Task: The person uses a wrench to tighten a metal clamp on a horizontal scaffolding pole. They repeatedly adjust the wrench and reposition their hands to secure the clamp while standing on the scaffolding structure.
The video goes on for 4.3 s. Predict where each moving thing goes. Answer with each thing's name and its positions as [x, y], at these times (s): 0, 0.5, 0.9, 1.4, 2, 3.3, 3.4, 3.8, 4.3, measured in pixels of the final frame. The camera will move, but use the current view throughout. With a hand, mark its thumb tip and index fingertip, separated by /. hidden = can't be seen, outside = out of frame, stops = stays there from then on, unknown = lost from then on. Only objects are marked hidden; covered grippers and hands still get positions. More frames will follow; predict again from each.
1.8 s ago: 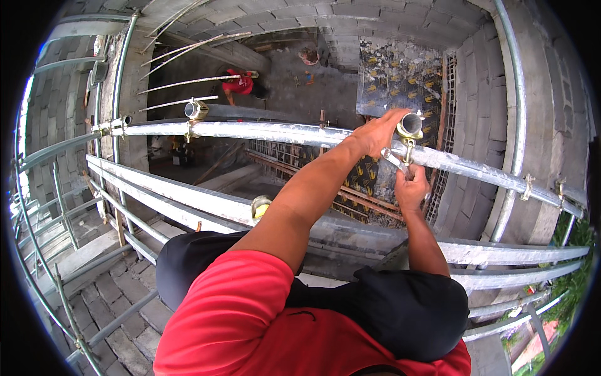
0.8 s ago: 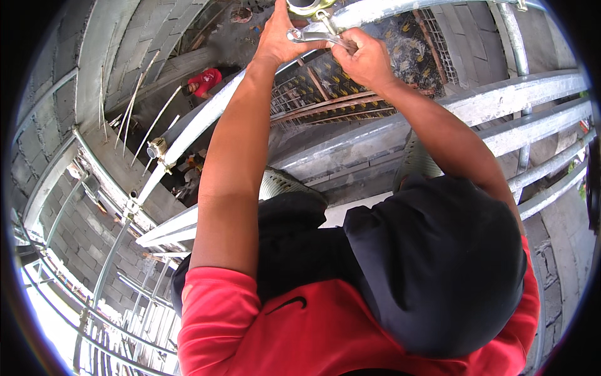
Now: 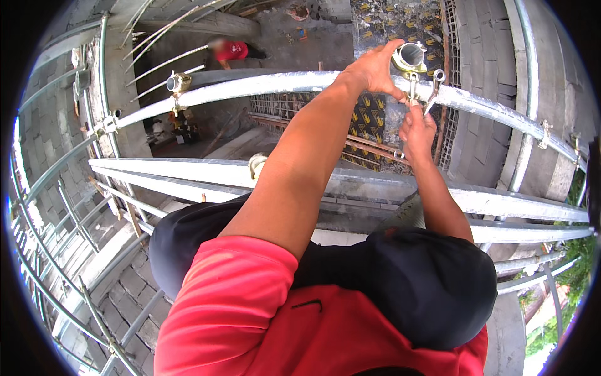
silver ring wrench: [425, 109] [418, 118] [417, 120] [438, 109] [441, 43] [428, 42] [429, 42] [428, 40] [404, 22]
right hand: [412, 103]/[409, 105] [414, 103]/[408, 104] [413, 103]/[405, 103] [427, 101]/[424, 99] [429, 50]/[425, 45] [415, 47]/[413, 41] [417, 48]/[412, 42] [412, 49]/[411, 43] [399, 48]/[402, 42]

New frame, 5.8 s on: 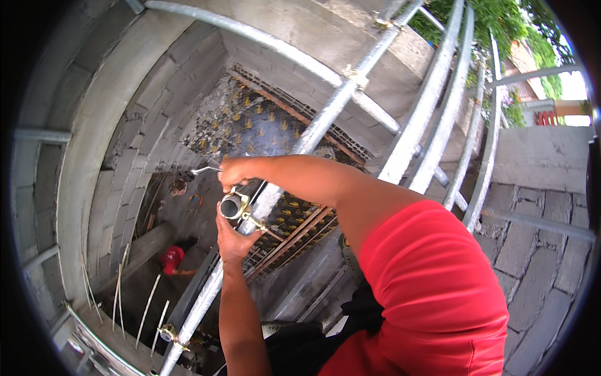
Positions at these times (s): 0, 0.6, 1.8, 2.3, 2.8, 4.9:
silver ring wrench: [216, 170] [233, 168] [227, 157] [232, 143] [244, 152] [242, 146]
right hand: [225, 191]/[229, 185] [234, 185]/[228, 181] [236, 176]/[230, 165] [235, 155]/[233, 146] [239, 156]/[254, 151] [252, 116]/[242, 131]

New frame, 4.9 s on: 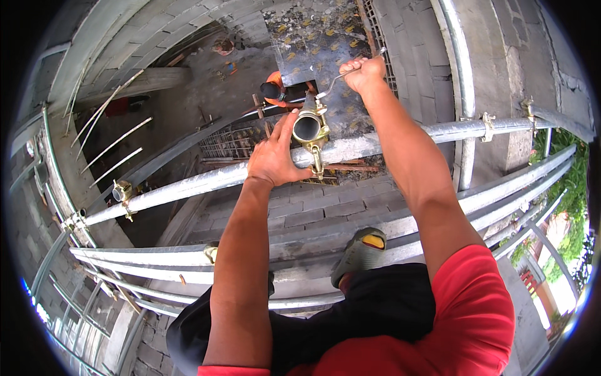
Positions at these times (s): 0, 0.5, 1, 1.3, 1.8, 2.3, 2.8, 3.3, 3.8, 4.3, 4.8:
silver ring wrench: [349, 72] [340, 80] [362, 40] [344, 78] [300, 80] [342, 73] [348, 82] [343, 62] [384, 18] [375, 215] [379, 225]
left hand: [306, 171]/[292, 112] [305, 172]/[291, 110] [307, 170]/[292, 110] [306, 173]/[292, 111] [306, 172]/[293, 112] [308, 171]/[296, 110] [308, 172]/[294, 112] [309, 170]/[296, 108] [315, 164]/[298, 104] [357, 228]/[362, 201] [352, 214]/[353, 204]
right hand: [383, 58]/[365, 61] [372, 62]/[354, 67] [391, 23]/[372, 37] [372, 57]/[361, 64] [316, 84]/[311, 95] [377, 54]/[363, 60] [378, 70]/[365, 75] [368, 54]/[353, 73] outside/[394, 3] [383, 225]/[366, 226] [373, 232]/[362, 227]

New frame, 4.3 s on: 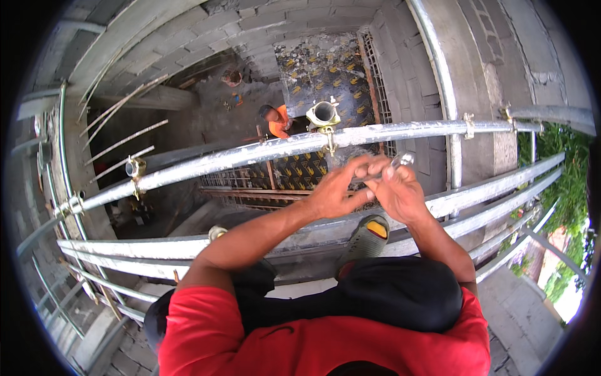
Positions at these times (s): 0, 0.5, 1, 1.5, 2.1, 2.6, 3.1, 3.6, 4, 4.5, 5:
silver ring wrench: [380, 172] [382, 207] [361, 163] [367, 161] [362, 156] [371, 163] [291, 168] [295, 167] [293, 172] [361, 170] [345, 164]
left hand: [365, 193]/[368, 169] [357, 199]/[358, 189] [337, 188]/[332, 178] [371, 167]/[367, 161] [367, 156]/[371, 160] [357, 154]/[369, 160] [292, 170]/[293, 177] [290, 167]/[284, 167] [279, 179]/[271, 178] [373, 169]/[382, 179] [363, 157]/[363, 160]
right hand: [389, 170]/[375, 173] [377, 211]/[366, 212] [371, 168]/[367, 165] [379, 169]/[375, 165] [375, 164]/[373, 160] [382, 168]/[374, 162] [309, 226]/[302, 214] [322, 195]/[321, 191] [320, 193]/[318, 190] [369, 163]/[357, 162] [404, 177]/[397, 151]

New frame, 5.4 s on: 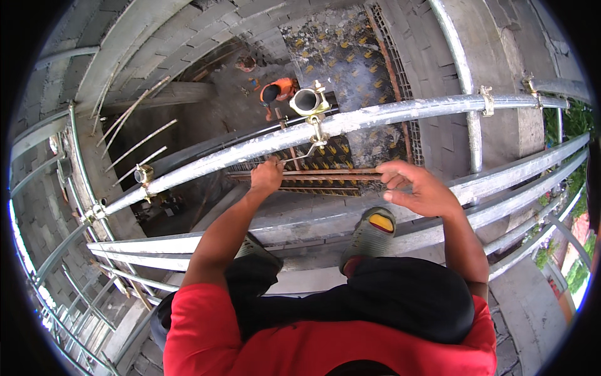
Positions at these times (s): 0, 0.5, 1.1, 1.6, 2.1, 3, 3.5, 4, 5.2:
silver ring wrench: [295, 159] [294, 175] [347, 145] [290, 162] [295, 158] [334, 166] hidden hidden [296, 168]
left hand: [283, 163]/[277, 165] [289, 171]/[288, 188] [376, 135]/[375, 134] [282, 171]/[275, 180] [281, 165]/[274, 171] [363, 167]/[368, 163] [399, 130]/[399, 128] [345, 144]/[339, 144] [288, 168]/[289, 172]
right hand: [385, 199]/[378, 171] [360, 191]/[355, 167] [475, 189]/[475, 165] [386, 159]/[383, 148] [328, 139]/[326, 145] [348, 124]/[341, 129] [331, 144]/[350, 136] [327, 145]/[340, 145] [320, 137]/[308, 154]

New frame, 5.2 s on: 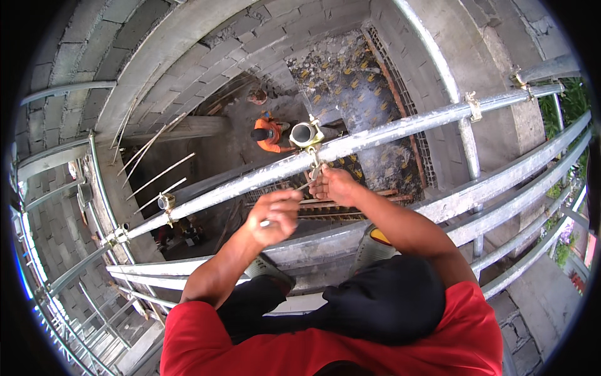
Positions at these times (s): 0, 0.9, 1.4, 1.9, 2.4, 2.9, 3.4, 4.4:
silver ring wrench: [296, 191] [343, 173] [361, 167] [365, 168] [363, 159] [359, 157] [350, 161] [355, 174]
left hand: [289, 191]/[289, 194] [421, 142]/[421, 143] [317, 188]/[306, 178] [268, 190]/[263, 171] [268, 184]/[268, 176] [270, 183]/[266, 165] [321, 187]/[303, 177] [341, 166]/[350, 160]
right hand: [321, 164]/[312, 180] [339, 162]/[349, 147] [378, 166]/[384, 160] [376, 158]/[383, 162] [354, 157]/[357, 157] [355, 160]/[365, 162] [346, 164]/[354, 167] [363, 184]/[355, 176]

